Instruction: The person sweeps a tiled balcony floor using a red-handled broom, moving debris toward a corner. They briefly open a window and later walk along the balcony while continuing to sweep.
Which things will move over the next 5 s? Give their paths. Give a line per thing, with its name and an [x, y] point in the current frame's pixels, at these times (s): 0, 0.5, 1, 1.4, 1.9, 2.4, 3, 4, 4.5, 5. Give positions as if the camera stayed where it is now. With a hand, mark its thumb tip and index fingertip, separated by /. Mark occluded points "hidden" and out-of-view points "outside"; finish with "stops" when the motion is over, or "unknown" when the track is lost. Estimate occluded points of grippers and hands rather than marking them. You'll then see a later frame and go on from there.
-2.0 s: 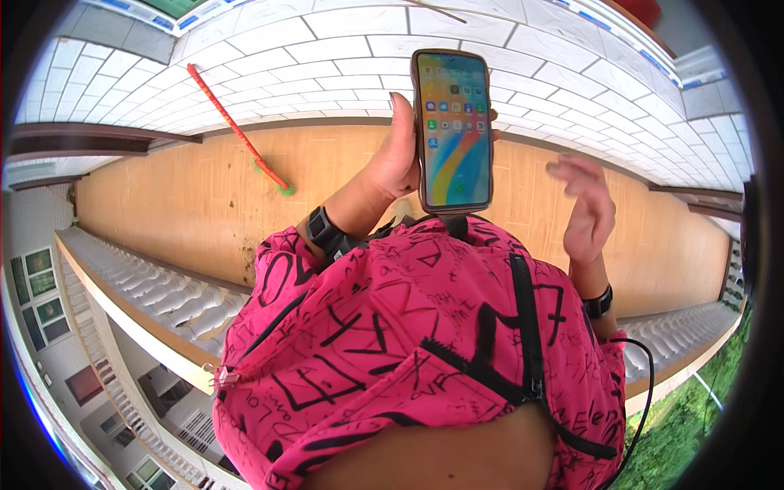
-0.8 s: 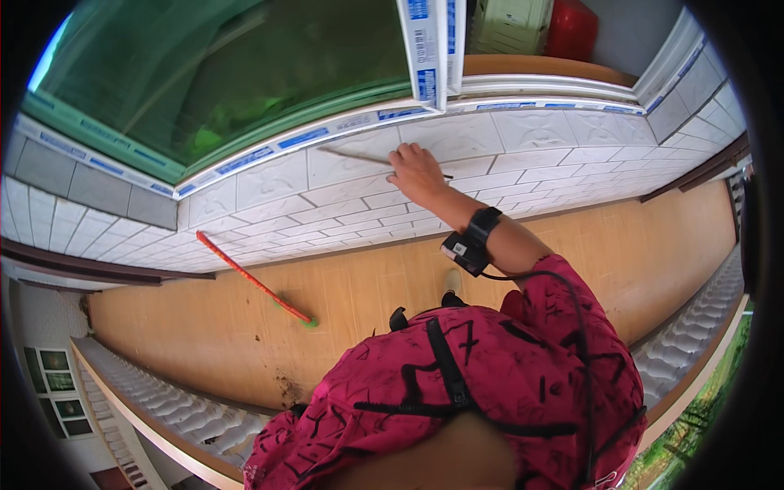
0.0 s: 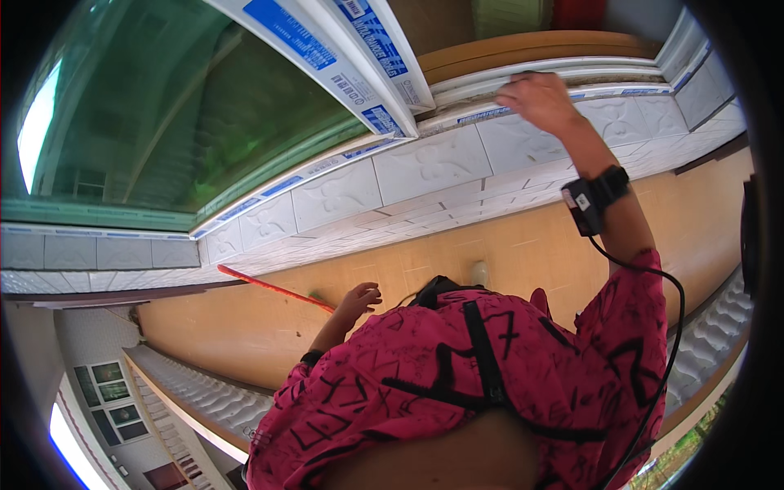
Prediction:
thin wooden stick: [480, 97] [540, 102] [506, 95] [608, 89] [526, 121] [586, 93] [576, 103] [542, 110] hidden hidden
left hand: [375, 291]/[377, 287] [380, 269]/[384, 268] [371, 266]/[376, 265] [381, 281]/[385, 281] [521, 137]/[517, 135] [565, 103]/[559, 107] [561, 112]/[550, 115] [542, 147]/[543, 130] outside outside
right hand: [505, 99]/[512, 101] [556, 105]/[568, 107] [521, 98]/[539, 100] [632, 135]/[628, 137] [511, 149]/[497, 144] [582, 229]/[570, 235] [609, 185]/[609, 182] [598, 160]/[599, 149] [538, 177]/[537, 170] [553, 149]/[552, 144]

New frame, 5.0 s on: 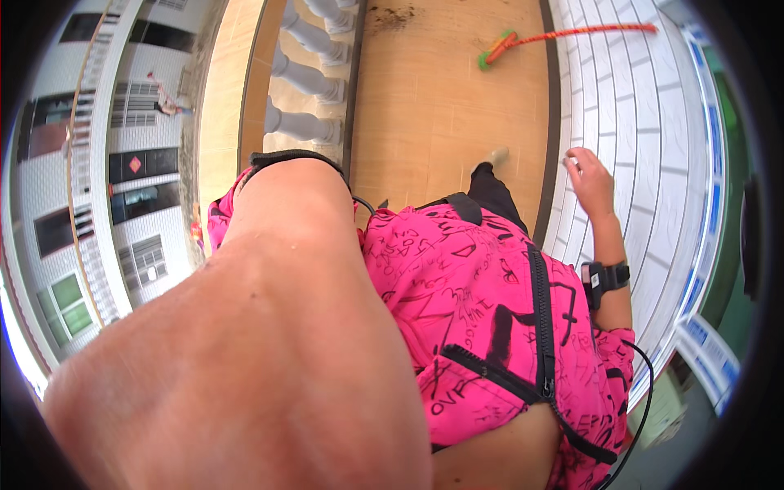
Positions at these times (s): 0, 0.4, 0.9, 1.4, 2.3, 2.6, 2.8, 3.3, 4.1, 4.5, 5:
red-handled broom with green bristles: [573, 32] [615, 142] [545, 182] [527, 113] [567, 99] [535, 170] [526, 160] [507, 210] [483, 160] [525, 60] [529, 128]
left hand: [246, 465]/[253, 437] outside/[197, 422] [339, 118]/[336, 133] [343, 137]/[335, 143] [339, 178]/[332, 179] [335, 173]/[330, 176] [336, 186]/[331, 190] [333, 187]/[329, 192] [317, 83]/[303, 50] [316, 82]/[311, 61] [290, 129]/[285, 108]
right hand: [570, 161]/[572, 157] [649, 174]/[657, 162] [556, 266]/[562, 275] [522, 183]/[520, 191] [553, 171]/[550, 182] [519, 288]/[522, 296] [519, 249]/[521, 258] [508, 318]/[514, 319] [503, 255]/[509, 260] [517, 108]/[515, 125] [521, 205]/[522, 218]

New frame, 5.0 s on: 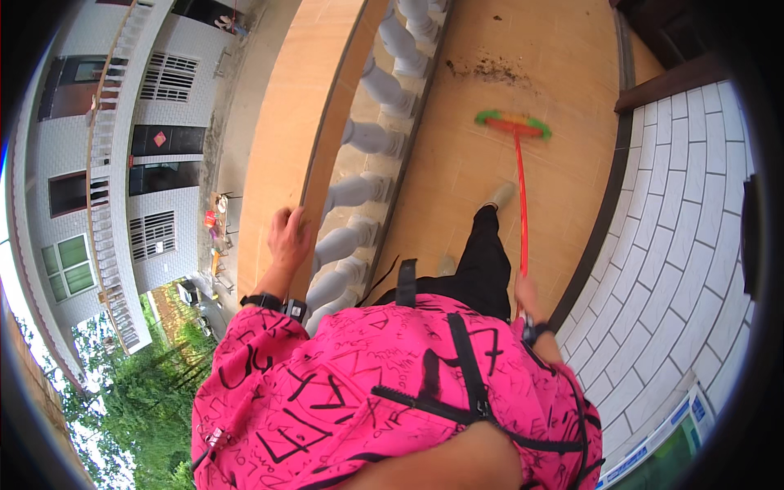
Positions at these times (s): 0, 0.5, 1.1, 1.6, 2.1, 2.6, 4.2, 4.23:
red-handled broom with green bristles: [522, 202] [481, 243] [540, 155] [545, 218] [516, 252] [564, 182] [584, 257] [582, 257]
left hand: [303, 226]/[298, 209] [319, 136]/[297, 97] [312, 169]/[291, 131] [284, 175]/[267, 141] [294, 183]/[276, 147] [296, 177]/[277, 141] [302, 208]/[280, 177] [302, 211]/[280, 180]
right hand: [517, 271]/[518, 282] [494, 329]/[500, 333] [535, 246]/[536, 254] [528, 285]/[522, 295] [506, 342]/[507, 348] [556, 271]/[551, 282] [582, 347]/[578, 360] [579, 342]/[576, 355]

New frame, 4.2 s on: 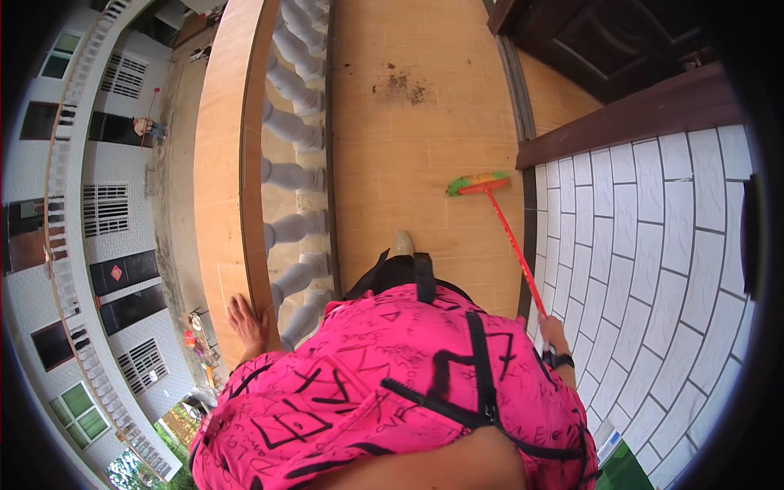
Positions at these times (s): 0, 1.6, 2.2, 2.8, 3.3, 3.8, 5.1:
red-handled broom with green bristles: [517, 249] [456, 96] [420, 117] [429, 204] [416, 153] [400, 205] [470, 192]
left hand: [264, 314]/[238, 298] [227, 207]/[185, 201] [250, 187]/[207, 179] [251, 191]/[205, 184] [255, 212]/[208, 205] [294, 321]/[256, 317] [249, 317]/[218, 310]
right hand: [544, 322]/[548, 331] [496, 163]/[502, 184] [455, 171]/[463, 189] [492, 273]/[501, 277] [468, 227]/[478, 233] [438, 259]/[446, 263] [488, 259]/[490, 273]

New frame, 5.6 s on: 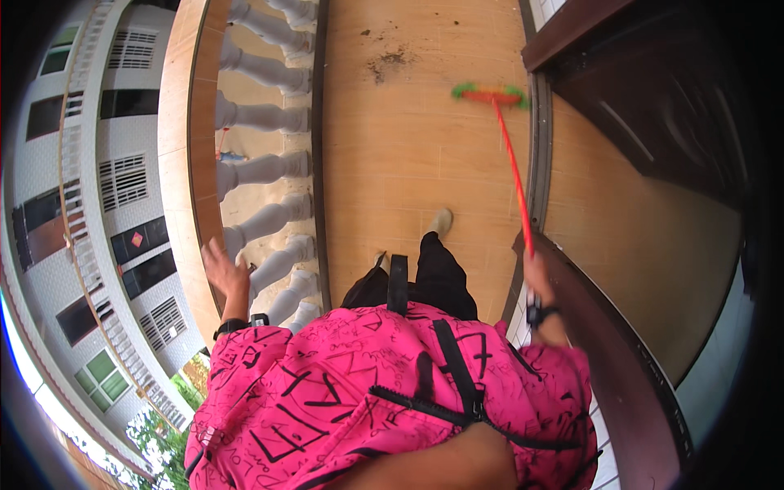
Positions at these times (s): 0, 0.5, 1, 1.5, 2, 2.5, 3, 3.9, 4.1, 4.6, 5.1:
red-handled broom with green bristles: [514, 171] [491, 198] [480, 137] [411, 153] [481, 61] [352, 189] [448, 38] [421, 80] [424, 102] [377, 32] [443, 40]
left hand: [240, 257]/[211, 237] [210, 229]/[176, 223] [242, 200]/[203, 185] [240, 205]/[203, 189] [227, 194]/[184, 180] [230, 196]/[188, 177] [224, 200]/[182, 183] [223, 204]/[185, 187] unknown
right hand: [527, 247]/[526, 263] [519, 286]/[527, 292] [530, 213]/[539, 218] [484, 120]/[499, 112] [569, 33]/[583, 27] [391, 145]/[403, 138] [538, 21]/[558, 19] [543, 53]/[564, 45] [538, 75]/[559, 66] [515, 8]/[539, 1] [597, 39]/[615, 33]

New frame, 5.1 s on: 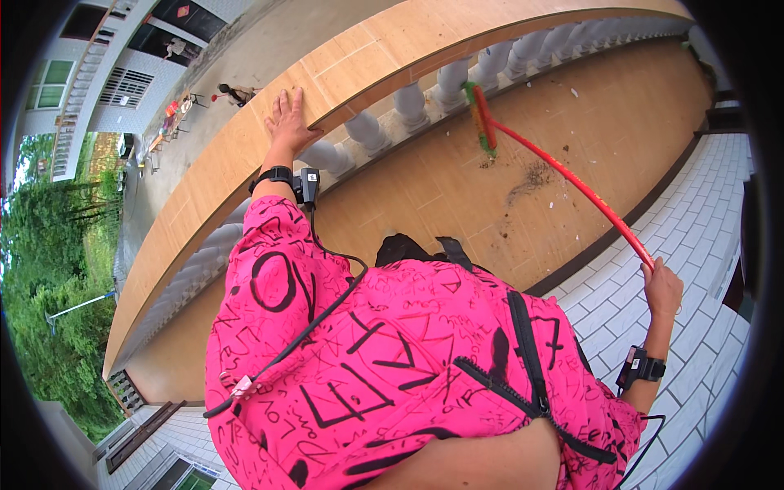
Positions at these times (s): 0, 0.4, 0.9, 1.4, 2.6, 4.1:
red-handled broom with green bristles: [576, 181] [570, 158] [559, 154] [546, 111] [568, 182] [577, 150]
right hand: [648, 266]/[659, 271] [627, 237]/[639, 245] [632, 200]/[647, 209] [607, 137]/[616, 132] [593, 185]/[605, 181] [605, 193]/[612, 201]

